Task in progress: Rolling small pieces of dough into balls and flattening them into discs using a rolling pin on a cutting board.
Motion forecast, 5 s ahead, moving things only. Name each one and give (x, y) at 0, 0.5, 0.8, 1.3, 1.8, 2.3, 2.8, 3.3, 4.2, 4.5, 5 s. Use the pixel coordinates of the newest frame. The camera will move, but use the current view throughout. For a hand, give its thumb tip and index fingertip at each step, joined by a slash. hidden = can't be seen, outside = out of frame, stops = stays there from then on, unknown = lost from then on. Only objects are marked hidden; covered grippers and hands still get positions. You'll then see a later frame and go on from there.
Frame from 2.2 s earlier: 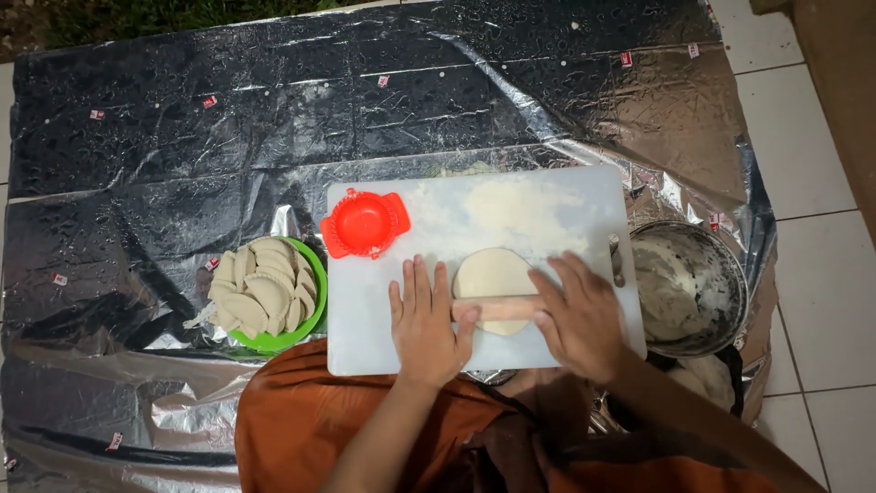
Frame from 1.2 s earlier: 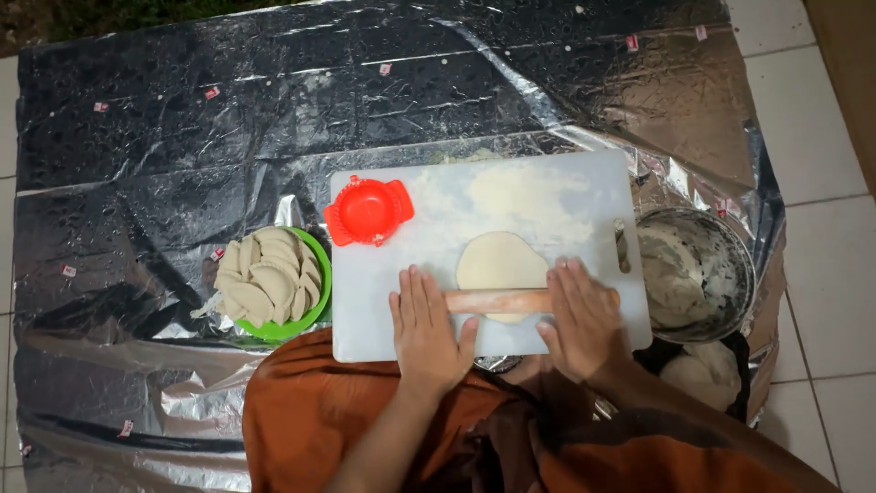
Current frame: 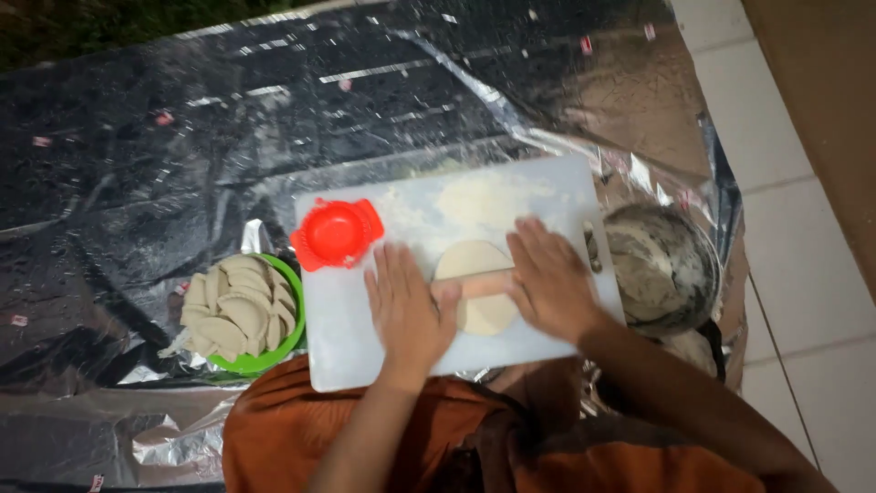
wooden rolling pin: (486, 283) (496, 295) (501, 307) (513, 271) (554, 255) (589, 210) (586, 210) (587, 211) (588, 206) (571, 204) (510, 322)
flat dough disc: (476, 288) (476, 288) (476, 288) (476, 288) (476, 288) (519, 297) (517, 298) (528, 299) (509, 295) (506, 298) (494, 292)
left hand: (459, 276)/(407, 238) (468, 306)/(419, 264) (473, 309)/(426, 268) (480, 271)/(436, 229) (491, 319)/(455, 285) (494, 285)/(467, 277) (478, 292)/(470, 282) (503, 306)/(500, 286) (528, 354)/(519, 318) (512, 345)/(480, 295) (484, 296)/(451, 249)
right hand: (509, 269)/(514, 223) (525, 311)/(522, 267) (531, 305)/(529, 264) (532, 264)/(536, 226) (612, 308)/(613, 275) (589, 267)/(577, 261) (590, 266)/(577, 261) (590, 264)/(578, 260) (593, 269)/(579, 258) (587, 287)/(579, 258) (535, 320)/(537, 281)

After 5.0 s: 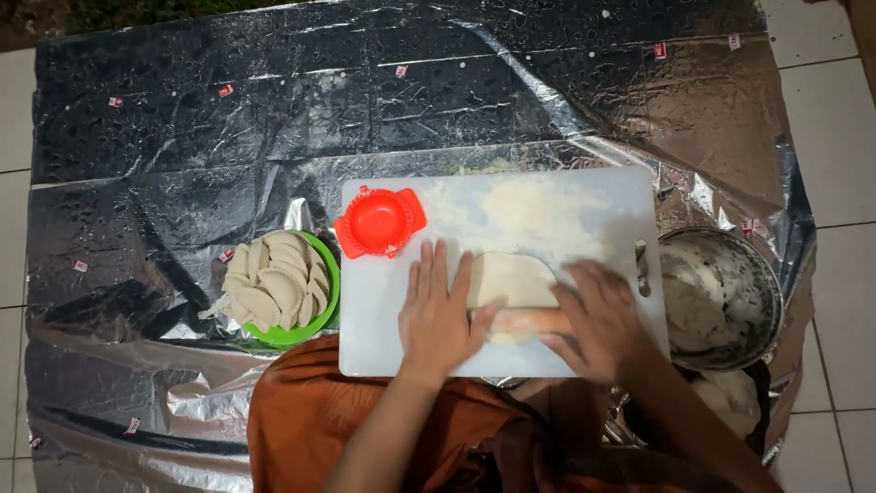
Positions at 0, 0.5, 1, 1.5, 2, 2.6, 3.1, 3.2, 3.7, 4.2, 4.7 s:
wooden rolling pin: (520, 320) (515, 288) (511, 258) (508, 298) (510, 248) (503, 299) (504, 286) (505, 304) (514, 254) (506, 297) (508, 254)
left hand: (495, 292)/(464, 242) (482, 271)/(446, 228) (476, 188)/(440, 155) (489, 273)/(455, 223) (503, 209)/(467, 178) (495, 303)/(453, 255) (497, 305)/(452, 254) (499, 340)/(456, 289) (501, 223)/(461, 184) (496, 318)/(455, 263) (492, 237)/(441, 195)
right hand: (547, 320)/(552, 280) (542, 291)/(540, 255) (535, 193)/(542, 164) (539, 294)/(536, 253) (536, 183)/(546, 151) (536, 286)/(535, 244) (543, 285)/(543, 237) (555, 326)/(553, 281) (541, 196)/(554, 159) (546, 310)/(551, 258) (533, 224)/(542, 179)

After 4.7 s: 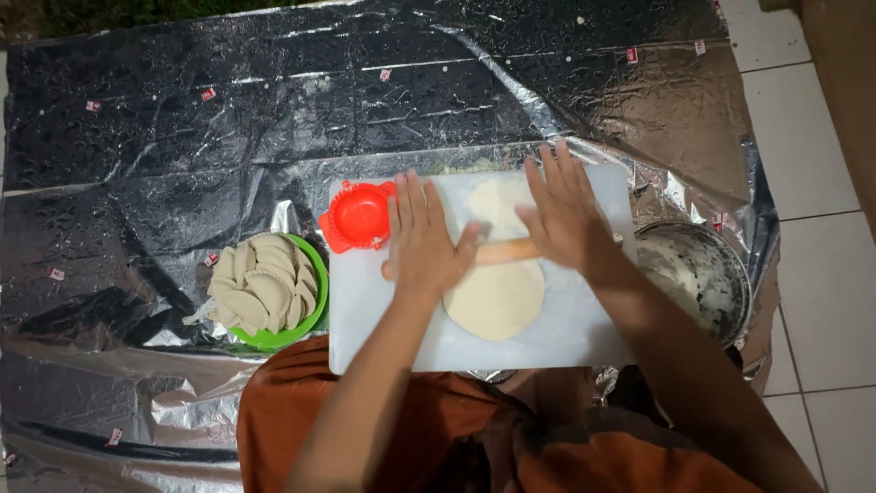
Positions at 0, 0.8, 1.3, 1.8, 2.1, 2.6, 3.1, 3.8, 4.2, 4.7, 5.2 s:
wooden rolling pin: (498, 252) (550, 270) (568, 205) (561, 206) (565, 206) (568, 205) (561, 212) (504, 278) (506, 325) (502, 282) (504, 261)
flat dough disc: (494, 288) (494, 288) (517, 293) (525, 300) (523, 301) (496, 296) (513, 300) (501, 290) stops
left hand: (481, 235)/(429, 195) (473, 343)/(450, 308) (502, 271)/(467, 254) (510, 282)/(498, 269) (494, 288)/(500, 278) (543, 348)/(527, 307) (530, 331)/(495, 282) (462, 223)/(430, 191) (484, 313)/(451, 260) (473, 261)/(439, 215) (471, 206)/(433, 165)
right hand: (522, 221)/(529, 175) (614, 286)/(610, 265) (596, 243)/(611, 222) (592, 244)/(608, 221) (595, 244)/(611, 220) (600, 246)/(614, 220) (596, 250)/(609, 232) (525, 230)/(528, 197) (534, 330)/(537, 286) (529, 277)/(535, 234) (525, 220)/(530, 168)

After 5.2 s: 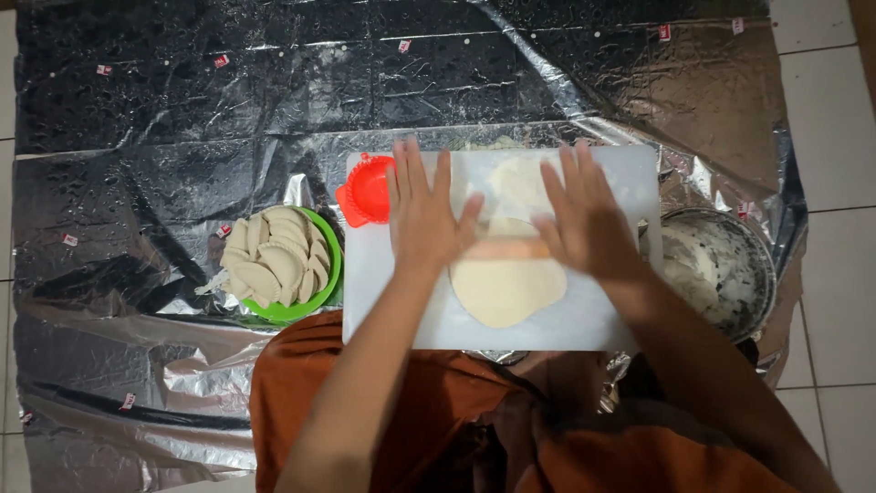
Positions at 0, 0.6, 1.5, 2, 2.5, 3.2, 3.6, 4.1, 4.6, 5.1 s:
wooden rolling pin: (509, 248) (509, 238) (507, 274) (507, 307) (515, 246) (576, 184) (546, 208) (566, 188) (566, 188) (542, 201)
red dumpling mold: (375, 190) (375, 190) (375, 190) (375, 190) (375, 190) (375, 190) (378, 194) (369, 199) (375, 243) (381, 241)
left hand: (480, 190)/(444, 147) (460, 168)/(417, 133) (467, 239)/(421, 196) (481, 339)/(435, 293) (484, 212)/(435, 174) (368, 228)/(322, 209) (359, 219)/(312, 214) (349, 215)/(329, 220) (350, 254)/(345, 251) (353, 252)/(348, 253)
right hand: (533, 209)/(541, 156) (530, 179)/(545, 136) (533, 252)/(544, 204) (565, 368)/(554, 321) (537, 228)/(547, 177) (596, 218)/(603, 209) (583, 220)/(589, 232) (526, 259)/(538, 222) (552, 219)/(567, 185) (562, 224)/(563, 189)

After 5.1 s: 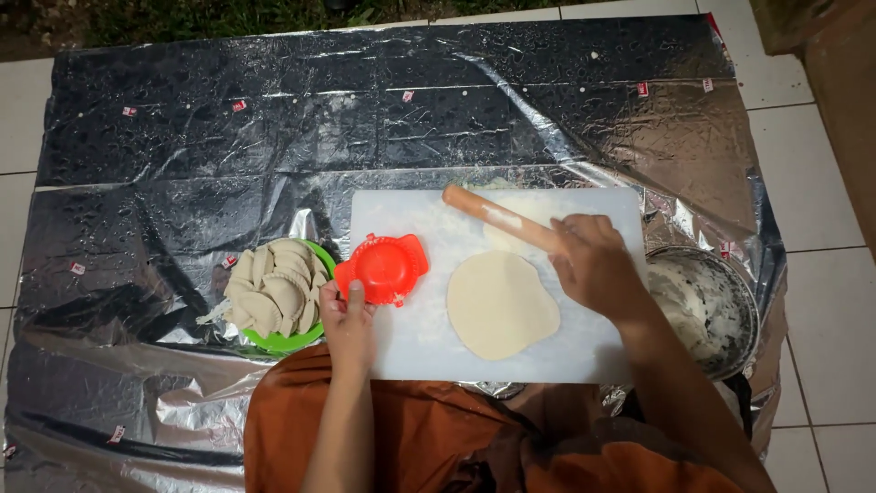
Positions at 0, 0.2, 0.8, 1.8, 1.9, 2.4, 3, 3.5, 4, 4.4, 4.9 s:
flat dough disc: (501, 304) (501, 304) (501, 304) (501, 304) (501, 304) (504, 308) (500, 314) (502, 320) (498, 297) (494, 304) (511, 320)
red dumpling mold: (382, 270) (382, 270) (383, 272) (384, 276) (382, 277) (371, 282) (382, 286) (394, 320) (441, 311) hidden hidden
left hand: (355, 281)/(349, 281) (355, 281)/(349, 282) (353, 282)/(348, 280) (353, 284)/(348, 283) (352, 285)/(347, 283) (327, 291)/(334, 281) (337, 299)/(342, 289) (348, 324)/(352, 303) (451, 301)/(458, 279) (451, 316)/(458, 289) (467, 339)/(476, 309)
right hand: (553, 257)/(552, 224) (552, 261)/(554, 225) (555, 256)/(560, 218) (555, 258)/(556, 219) (554, 254)/(560, 216) (524, 290)/(536, 273) (527, 286)/(529, 288) (505, 313)/(510, 315) (545, 302)/(516, 277) (539, 304)/(550, 283) (540, 309)/(551, 297)

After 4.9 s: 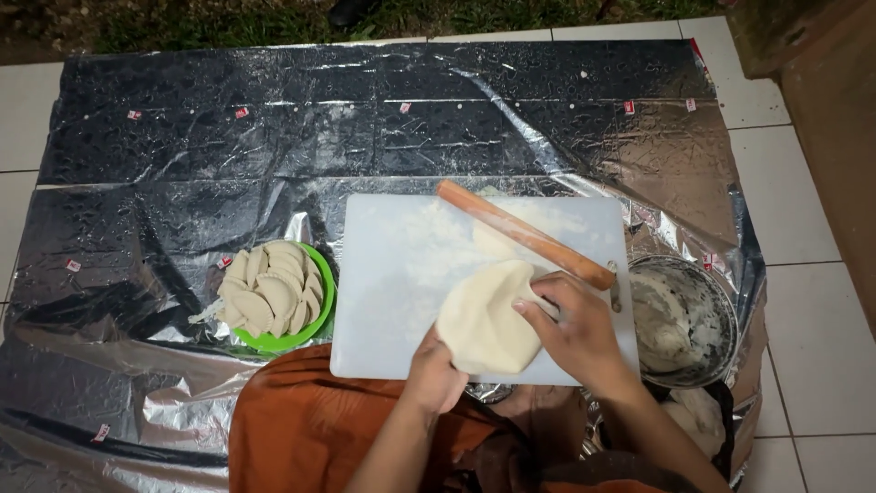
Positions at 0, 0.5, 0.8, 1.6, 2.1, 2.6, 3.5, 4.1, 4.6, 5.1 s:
flat dough disc: (493, 318) (494, 316) (494, 327) (502, 313) (497, 306) (491, 309) (494, 296) (530, 305) (514, 307) (520, 288)
red dumpling mold: hidden hidden hidden hidden hidden hidden (484, 310) (522, 328) (501, 314) (479, 284)
left hand: (451, 336)/(461, 307) (452, 330)/(466, 304) (447, 331)/(463, 305) (461, 312)/(466, 293) (497, 299)/(460, 275) (490, 315)/(458, 284) (509, 325)/(476, 286) (531, 343)/(506, 309) (487, 333)/(493, 298) (476, 300)/(454, 263)
right hand: (517, 304)/(529, 293) (513, 301)/(540, 283) (521, 310)/(536, 307) (517, 309)/(536, 261) (510, 310)/(530, 263) (508, 318)/(521, 267) (545, 300)/(506, 271) (597, 289)/(537, 310) (516, 332)/(531, 281) (565, 305)/(586, 274)

